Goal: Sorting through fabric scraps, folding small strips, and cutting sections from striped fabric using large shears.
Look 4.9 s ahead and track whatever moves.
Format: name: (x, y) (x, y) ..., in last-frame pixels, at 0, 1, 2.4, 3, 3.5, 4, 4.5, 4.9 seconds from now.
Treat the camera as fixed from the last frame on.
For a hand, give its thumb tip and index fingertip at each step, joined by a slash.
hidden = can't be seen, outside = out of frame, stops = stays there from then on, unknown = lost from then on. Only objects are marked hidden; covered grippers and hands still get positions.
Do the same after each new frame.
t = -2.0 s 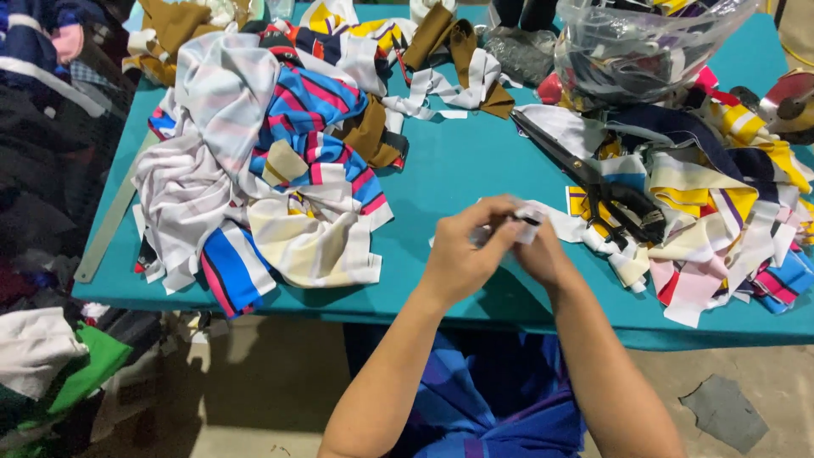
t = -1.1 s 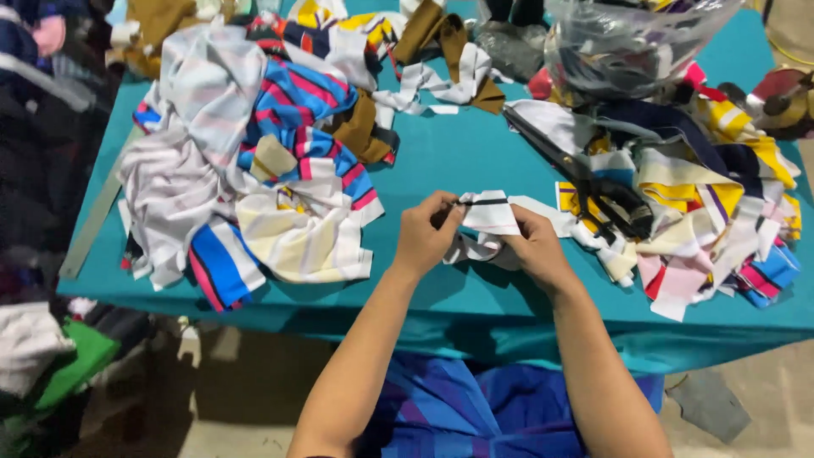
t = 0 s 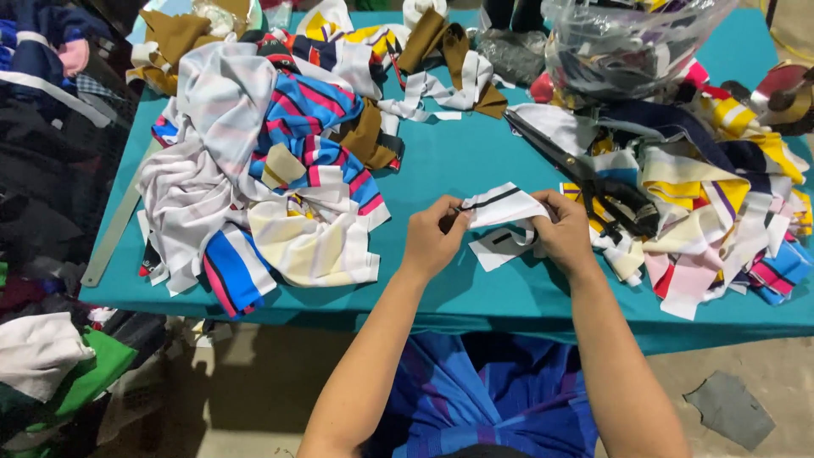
white fabric strip with black stripe: (501, 211) (499, 211) (497, 213) (497, 211) (517, 184) (492, 203) stops
left hand: (467, 212)/(467, 212) (461, 208)/(468, 209) (463, 208)/(465, 211) (459, 209)/(463, 205) (442, 172)/(450, 164) (440, 196)/(435, 178) (438, 194)/(442, 187) (430, 198)/(433, 192)
right hand: (528, 209)/(520, 202) (532, 217)/(522, 203) (524, 209)/(517, 202) (525, 209)/(519, 203) (582, 208)/(582, 174) (546, 214)/(551, 190) (535, 213)/(542, 192) (554, 194)/(547, 192)

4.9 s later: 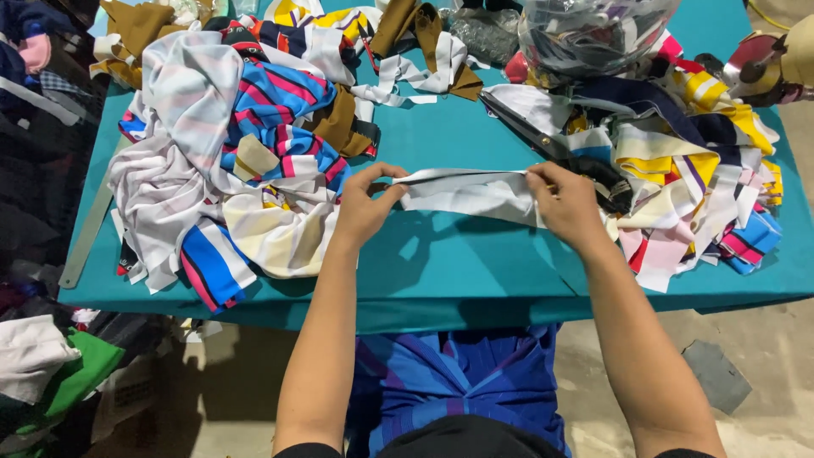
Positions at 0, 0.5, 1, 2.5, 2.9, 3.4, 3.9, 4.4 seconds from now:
white fabric strip with black stripe: (466, 193) (460, 204) (465, 210) (487, 204) (493, 201) (503, 204) (487, 207) (430, 217)
left hand: (405, 187)/(407, 181) (393, 187)/(394, 184) (393, 189)/(393, 181) (407, 210)/(413, 201) (411, 215)/(420, 198) (415, 218)/(424, 214) (412, 213)/(422, 208) (411, 210)/(414, 200)
right hand: (528, 177)/(521, 176) (526, 212)/(519, 194) (543, 206)/(548, 189) (573, 185)/(583, 181) (587, 180)/(586, 176) (600, 179)/(599, 174) (558, 178)/(557, 172) (444, 206)/(444, 203)

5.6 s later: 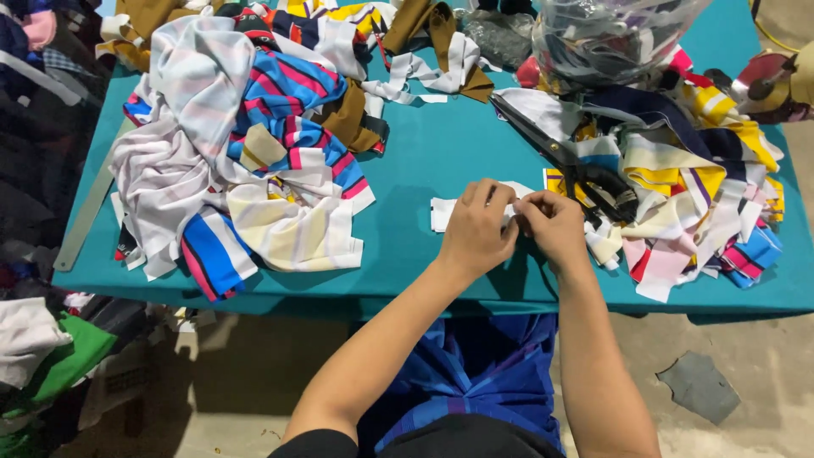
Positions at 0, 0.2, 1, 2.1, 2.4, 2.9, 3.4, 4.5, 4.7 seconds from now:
white fabric strip with black stripe: (448, 214) (451, 214) (486, 209) (470, 209) (468, 210) (469, 211) (468, 209) (481, 215) (490, 215)
left hand: (510, 218)/(512, 204) (510, 232)/(506, 202) (483, 218)/(490, 211) (425, 207)/(428, 178) (428, 206)/(438, 188) (433, 208)/(443, 204) (433, 210)/(441, 204) (502, 231)/(506, 216) (503, 221)/(501, 218)
right hand: (521, 203)/(516, 206) (509, 202)/(504, 209) (515, 227)/(516, 187) (505, 206)/(506, 199) (505, 210)/(503, 197) (502, 213)/(499, 201) (507, 213)/(502, 203) (528, 212)/(517, 185) (522, 216)/(516, 182)

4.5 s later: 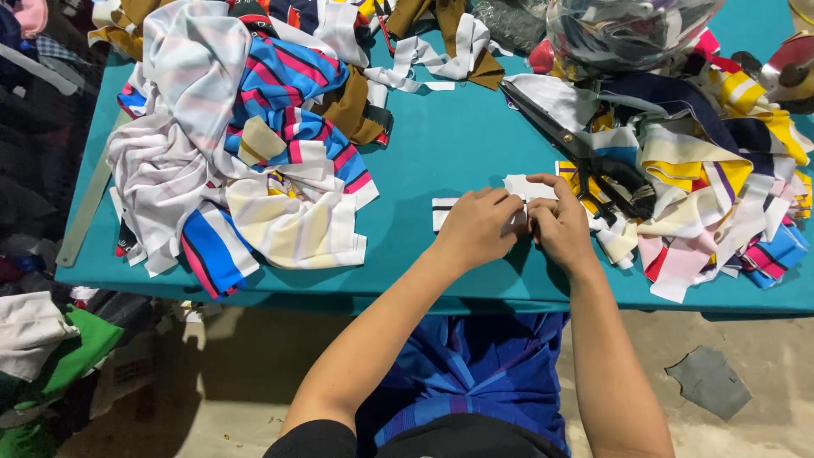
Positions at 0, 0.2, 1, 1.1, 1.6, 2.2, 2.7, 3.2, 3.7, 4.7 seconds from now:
white fabric strip with black stripe: (490, 212) (499, 213) (506, 214) (507, 213) (482, 215) (511, 208) (475, 220) (483, 220) (481, 221) (463, 215)
left hand: (511, 229)/(516, 213) (513, 219)/(511, 216) (511, 218)/(508, 219) (513, 223)/(511, 221) (439, 208)/(435, 194) (462, 225)/(471, 219) (455, 212)/(459, 208) (467, 225)/(466, 212) (472, 243)/(470, 222) (451, 214)/(458, 207)
right hand: (539, 210)/(527, 181) (533, 214)/(527, 178) (526, 212)/(527, 180) (527, 209)/(526, 180) (526, 207)/(528, 182) (549, 195)/(554, 182) (488, 213)/(492, 208) (511, 222)/(515, 200) (498, 214)/(501, 212) (472, 214)/(469, 210)

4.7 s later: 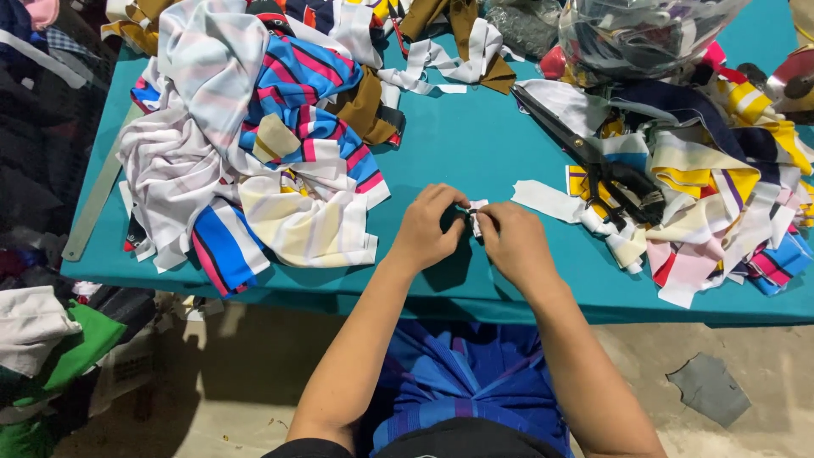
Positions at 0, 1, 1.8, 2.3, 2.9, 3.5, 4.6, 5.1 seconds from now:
navy fabric strip: (675, 108) (675, 108) (675, 108) (675, 108) (675, 108) (675, 108) (671, 151) (652, 154)
left hand: (461, 216)/(470, 210) (472, 211)/(474, 206) (471, 207)/(471, 212) (473, 207)/(472, 210) (535, 235)/(560, 220) (575, 247)/(587, 239) (569, 172)/(573, 164) (428, 166)/(432, 146)
right hand: (483, 217)/(479, 213) (478, 222)/(478, 213) outside unknown

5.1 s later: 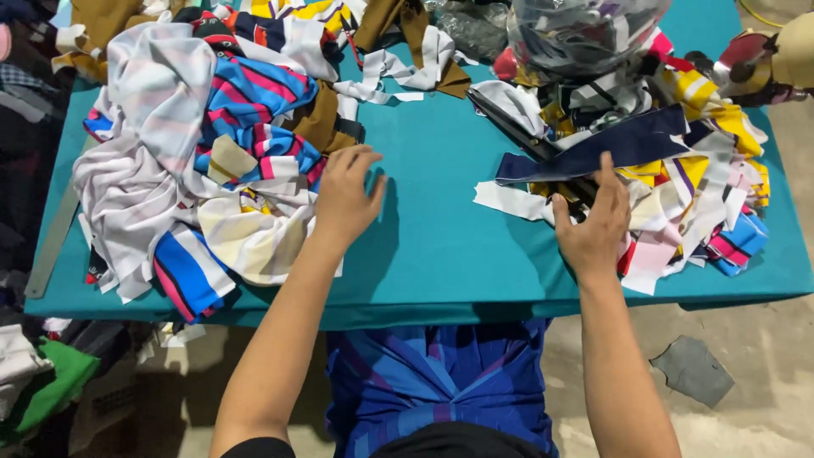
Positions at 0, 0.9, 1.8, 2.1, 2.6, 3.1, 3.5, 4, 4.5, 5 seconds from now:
navy fabric strip: (598, 148) (617, 165) (533, 166) (533, 166) (533, 166) (533, 166) (533, 166) (533, 166) (533, 166) hidden
blue and pink striped fabric with pale reverse side: (210, 99) (210, 99) (210, 99) (210, 99) (210, 99) (224, 124) (222, 121) (212, 136) (157, 170) (479, 148)
cream fabric with faint stripes: (254, 239) (254, 239) (244, 238) (246, 243) (251, 226) (258, 247) (258, 247) (210, 258) (139, 286) (139, 286)
yellow and white striped fabric scrap: (661, 173) (659, 168) (595, 115) (595, 115) (595, 115) (595, 115) (595, 115) (595, 115) (595, 115) hidden
left hand: (384, 177)/(384, 158) (657, 130)/(671, 126) (342, 195)/(328, 158) (351, 218)/(359, 203) (231, 220)/(225, 191) (232, 200)/(210, 176) (216, 216)/(206, 209) (170, 159)/(158, 165) (90, 205)/(67, 178) (365, 250)/(354, 228)
right hand: (556, 194)/(597, 157) (609, 196)/(627, 186) (594, 194)/(604, 188) (594, 192)/(601, 188) (601, 197)/(616, 188) (604, 200)/(632, 193) (479, 261)/(470, 216) (273, 246)/(259, 206) (284, 190)/(268, 187) (546, 210)/(522, 176)

